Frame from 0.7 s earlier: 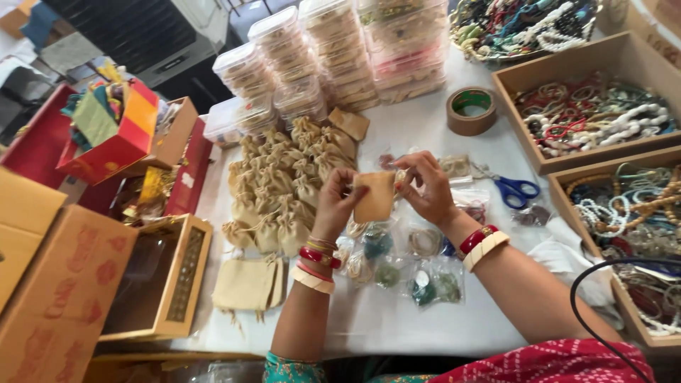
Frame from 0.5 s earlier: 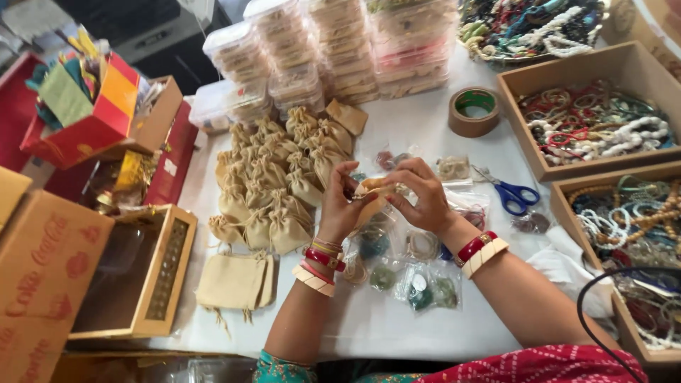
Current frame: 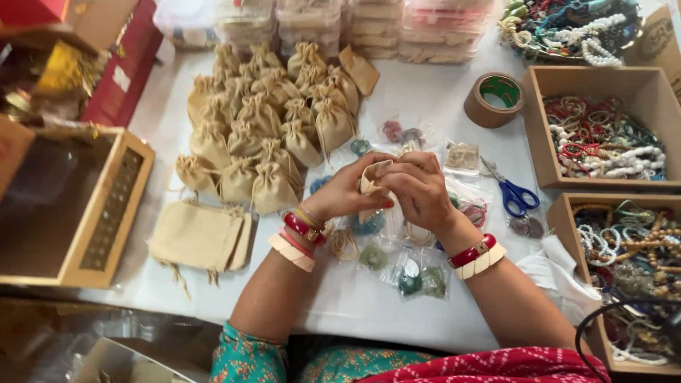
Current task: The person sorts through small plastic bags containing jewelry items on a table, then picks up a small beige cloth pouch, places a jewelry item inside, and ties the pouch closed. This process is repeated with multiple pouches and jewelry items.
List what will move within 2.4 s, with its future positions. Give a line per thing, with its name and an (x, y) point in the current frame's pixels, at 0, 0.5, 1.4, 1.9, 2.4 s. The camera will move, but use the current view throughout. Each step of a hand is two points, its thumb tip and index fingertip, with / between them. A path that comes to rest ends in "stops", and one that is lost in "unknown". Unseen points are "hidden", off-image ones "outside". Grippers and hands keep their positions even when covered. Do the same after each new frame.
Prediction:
small beige cloth pouch: (372, 181) (321, 149) (356, 170) (365, 174) (370, 171)
small plastic bag of teal jewelry: (360, 147) (357, 154) (370, 165) (381, 173) hidden
left hand: (389, 207)/(396, 160) (345, 161)/(324, 131) (369, 186)/(359, 148) (376, 189)/(368, 154) (379, 178)/(372, 141)
right hand: (389, 184)/(383, 184) (365, 185)/(357, 170) (370, 172)/(373, 163) (378, 177)/(381, 170) (376, 188)/(366, 175)

